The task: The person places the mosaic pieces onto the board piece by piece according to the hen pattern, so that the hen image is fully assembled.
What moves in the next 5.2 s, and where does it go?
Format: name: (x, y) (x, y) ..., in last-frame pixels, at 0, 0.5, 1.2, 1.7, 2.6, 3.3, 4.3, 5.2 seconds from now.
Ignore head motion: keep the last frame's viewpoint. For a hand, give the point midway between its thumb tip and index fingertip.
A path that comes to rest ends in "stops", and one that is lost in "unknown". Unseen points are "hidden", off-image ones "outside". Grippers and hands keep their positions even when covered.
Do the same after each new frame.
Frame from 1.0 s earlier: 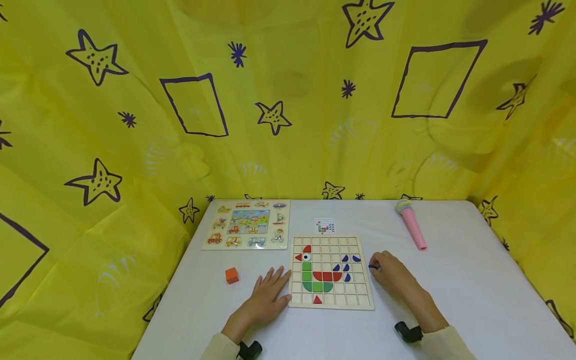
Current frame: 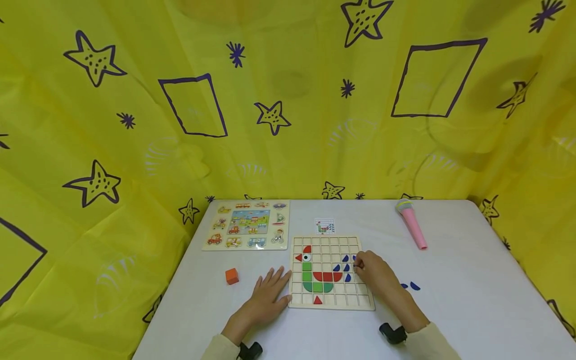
blue semicircle mosaic piece: (415, 286) (415, 286) (415, 286) (414, 285) (413, 284) (421, 275) (426, 277) (407, 268)
right hand: (360, 270) (360, 271) (362, 272) (389, 276) (416, 286) (425, 277) (432, 280) (412, 273)

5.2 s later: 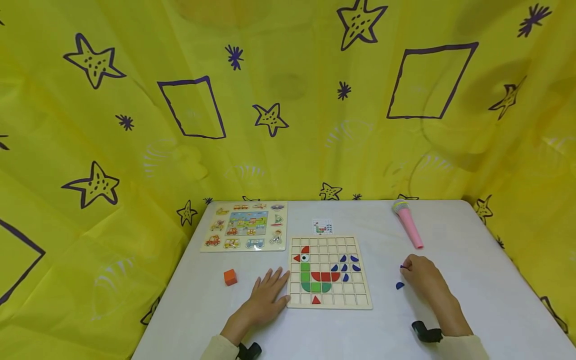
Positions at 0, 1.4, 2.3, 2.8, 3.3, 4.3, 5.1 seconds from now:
blue semicircle mosaic piece: (404, 267) (358, 275) stops
blue semicircle mosaic piece: (400, 285) (400, 285) (400, 285) (400, 285) (399, 284) (394, 278) (381, 284)
right hand: (409, 272) (361, 281) (362, 282) (377, 281) (404, 286) (400, 283) (386, 288)

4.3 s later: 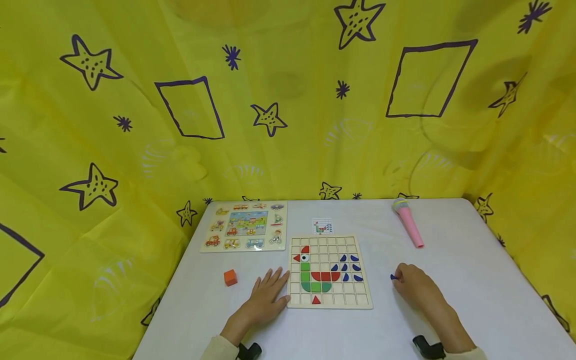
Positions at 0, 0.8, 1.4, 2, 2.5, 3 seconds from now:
blue semicircle mosaic piece: (394, 277) (381, 283) (362, 283) (361, 286) (361, 286) hidden
right hand: (401, 282) (386, 287) (367, 288) stops

